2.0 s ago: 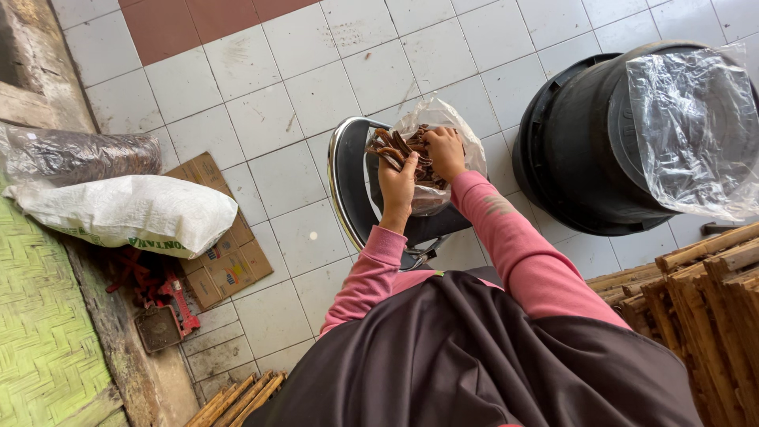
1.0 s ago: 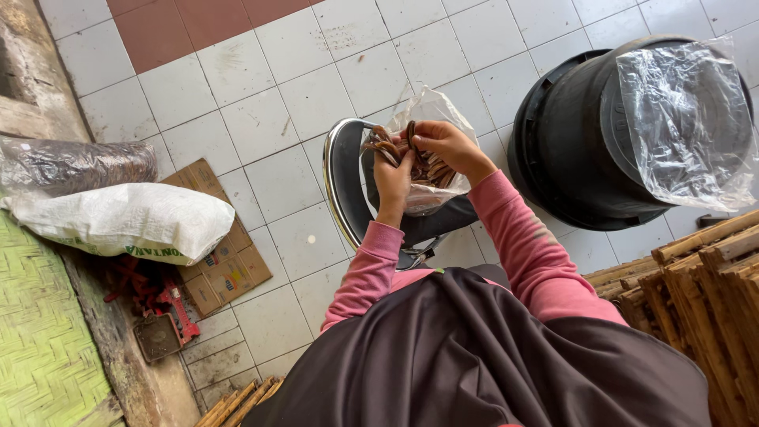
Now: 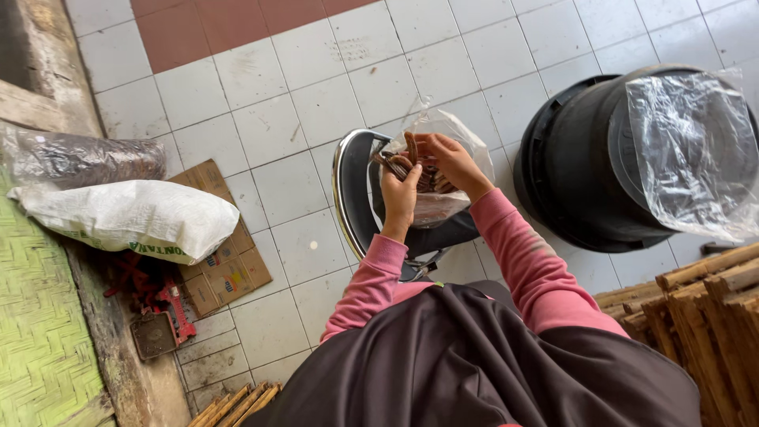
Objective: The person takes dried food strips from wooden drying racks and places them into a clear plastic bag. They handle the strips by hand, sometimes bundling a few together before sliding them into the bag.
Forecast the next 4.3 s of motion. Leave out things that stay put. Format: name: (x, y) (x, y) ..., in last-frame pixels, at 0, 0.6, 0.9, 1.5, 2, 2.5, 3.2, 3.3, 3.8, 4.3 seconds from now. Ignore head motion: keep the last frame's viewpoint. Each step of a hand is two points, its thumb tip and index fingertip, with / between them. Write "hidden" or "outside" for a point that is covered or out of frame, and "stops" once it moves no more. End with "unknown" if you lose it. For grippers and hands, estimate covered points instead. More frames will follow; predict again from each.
bunch of brown dried strips: (397, 161) (380, 158) (380, 157) (394, 148) (415, 142) (373, 140) (374, 142) (377, 142) (391, 134) (377, 129)
left hand: (420, 164)/(412, 157) (403, 157)/(393, 147) (402, 159)/(393, 148) (415, 149)/(407, 141) (434, 144)/(430, 141) (381, 134)/(384, 132) (385, 137)/(388, 135) (388, 138)/(391, 136) (406, 133)/(401, 125) (400, 128)/(385, 126)
right hand: (427, 143)/(417, 141) (438, 140)/(435, 129) (441, 134)/(436, 126) (442, 134)/(432, 135) (440, 158)/(436, 139) (454, 142)/(448, 136) (429, 121)/(426, 117) (431, 125)/(424, 119) (417, 139)/(415, 125) (455, 121)/(444, 115)

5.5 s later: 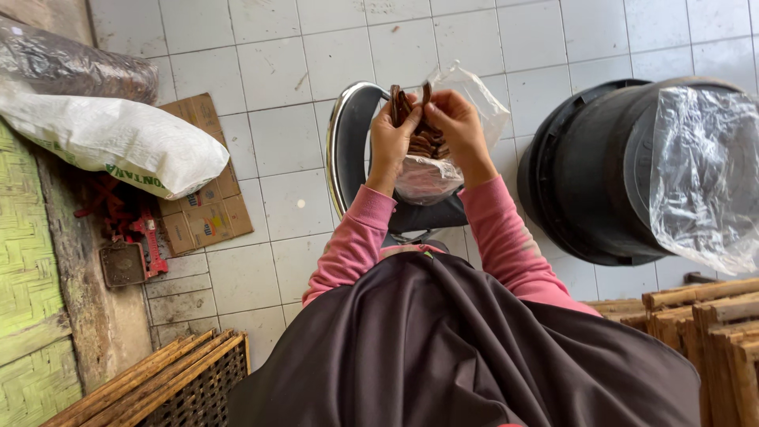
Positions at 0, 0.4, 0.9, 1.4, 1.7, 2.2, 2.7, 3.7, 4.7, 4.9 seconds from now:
bunch of brown dried strips: (401, 104) (358, 101) (379, 111) (389, 106) (355, 94) (380, 111) (397, 119) hidden hidden hidden
clear plastic bag of dried strips: (441, 140) (441, 140) (441, 140) (441, 140) (441, 140) (429, 135) (428, 141) (433, 155) (418, 138) (418, 138)
left hand: (416, 106)/(414, 97) (371, 99)/(369, 91) (393, 112)/(388, 107) (407, 114)/(405, 105) (362, 93)/(376, 88) (390, 112)/(389, 101) (400, 120)/(390, 105) (422, 155)/(418, 131) outside outside
right hand: (429, 105)/(426, 100) (428, 124)/(427, 117) (425, 117)/(428, 116) (433, 115)/(429, 112) (431, 121)/(432, 113) (414, 128)/(420, 122) (422, 113)/(416, 109) (416, 149)/(413, 136) outside outside

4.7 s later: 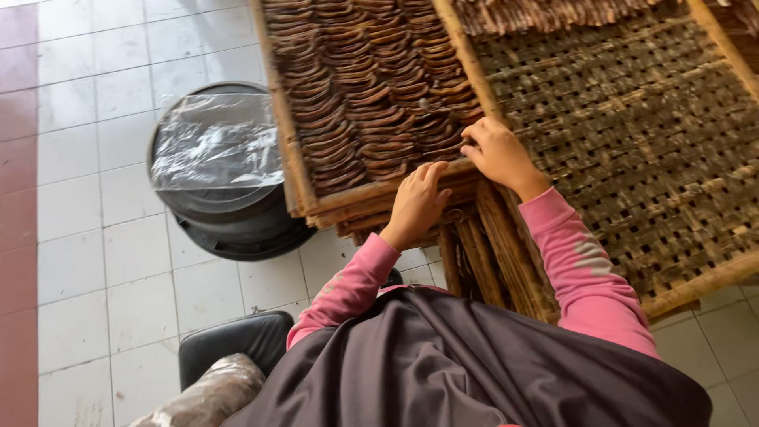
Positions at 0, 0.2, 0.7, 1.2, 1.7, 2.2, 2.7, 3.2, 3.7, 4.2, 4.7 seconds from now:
bunch of brown dried strips: hidden hidden hidden (630, 16) (630, 16) (635, 5) (613, 9) (598, 24) (601, 13) (578, 3) (357, 148)
left hand: (449, 191)/(445, 164) (471, 169)/(469, 144) (536, 94)/(540, 70) (581, 50)/(587, 28) (574, 45)/(585, 21) (576, 21)/(578, 1) (576, 25)/(581, 6) (575, 29)/(581, 13) (566, 27)/(567, 10) (509, 62)/(497, 47) (338, 142)/(343, 128)
right hand: (464, 149)/(465, 135) (499, 115)/(502, 104) (607, 25)/(619, 15) (647, 14)/(655, 4) outside outside outside (590, 11)/(614, 4) (598, 6)/outside outside (341, 123)/(346, 116)

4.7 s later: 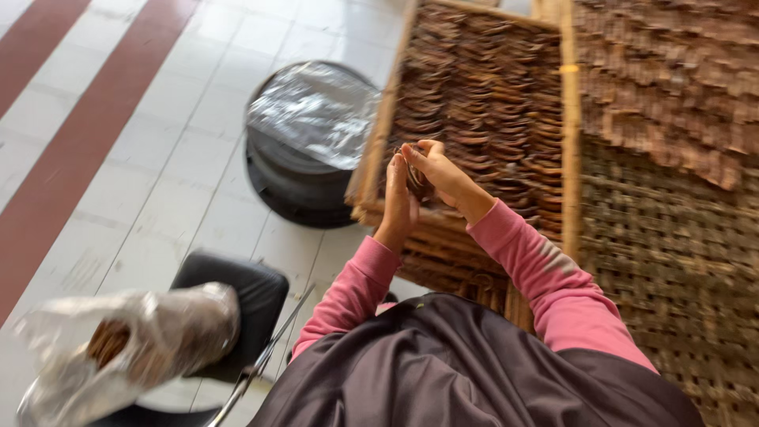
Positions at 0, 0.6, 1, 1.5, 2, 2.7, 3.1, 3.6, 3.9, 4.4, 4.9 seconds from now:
bunch of brown dried strips: (414, 173) (243, 288) (202, 353) (191, 344) (140, 395) (134, 374) (124, 393) (140, 382) (148, 374) (126, 385) (178, 370)
clear plastic bag of dried strips: (128, 344) (128, 344) (128, 344) (128, 344) (128, 344) (128, 344) (128, 344) (128, 344) (128, 344) (91, 368) (92, 355)
left hand: (395, 159)/(407, 149) (231, 294)/(223, 286) (189, 359)/(176, 356) (192, 361)/(168, 347) (124, 400)/(89, 404) (121, 369)/(93, 380) (112, 389)/(84, 404) (124, 378)/(104, 388) (131, 373)/(119, 376) (114, 382)/(76, 398) (163, 393)/(142, 381)
right hand: (407, 145)/(416, 141) (244, 311)/(221, 297) (184, 353)/(170, 352) (180, 323)/(170, 324) (180, 328)/(177, 325) (125, 340)/(119, 339) (162, 314)/(153, 316) (174, 327)/(172, 331) (151, 324)/(149, 325) (102, 332)/(103, 332) (160, 341)/(150, 344)

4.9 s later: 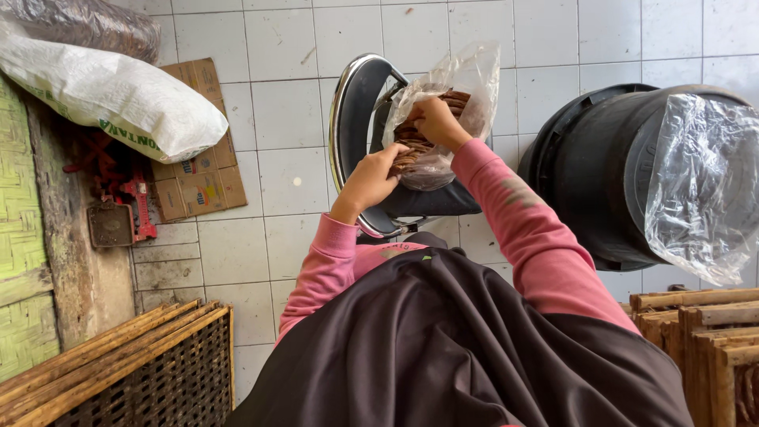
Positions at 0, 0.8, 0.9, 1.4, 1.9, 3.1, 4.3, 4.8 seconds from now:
bunch of brown dried strips: (403, 159) (404, 133) (407, 131) (387, 133) (401, 135) (426, 125) (397, 119) (400, 118)
left hand: (399, 174)/(405, 150) (404, 130)/(406, 113) (409, 131)/(411, 112) (392, 132)/(384, 117) (402, 140)/(398, 123) (437, 136)/(435, 125) (412, 126)/(401, 111) (421, 120)/(408, 112)
right hand: (419, 125)/(414, 118) (422, 132)/(421, 122) (418, 135)/(416, 122) (427, 139)/(424, 133) (429, 119)/(432, 120) (418, 126)/(416, 121) (427, 135)/(420, 131) (436, 109)/(427, 104)

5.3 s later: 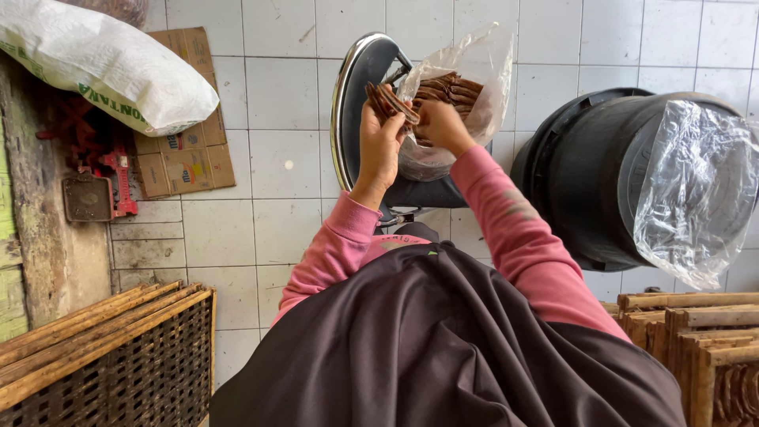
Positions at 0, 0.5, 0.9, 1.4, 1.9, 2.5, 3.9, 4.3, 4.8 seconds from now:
bunch of brown dried strips: (389, 103) (401, 108) (409, 133) (405, 106) hidden hidden hidden hidden hidden
clear plastic bag of dried strips: (453, 104) (453, 104) (453, 104) (435, 90) (461, 80) (470, 81) (543, 200) hidden hidden
left hand: (400, 113)/(390, 91) (414, 114)/(406, 99) (409, 153)/(410, 129) (405, 117)/(406, 96) (437, 100)/(445, 86) (432, 99)/(430, 107) (667, 287)/(696, 275) outside outside
right hand: (423, 131)/(423, 125) (434, 90)/(418, 91) (411, 109)/(401, 99) (401, 138)/(404, 135) (444, 143)/(447, 148) (540, 217)/(545, 211) outside outside outside

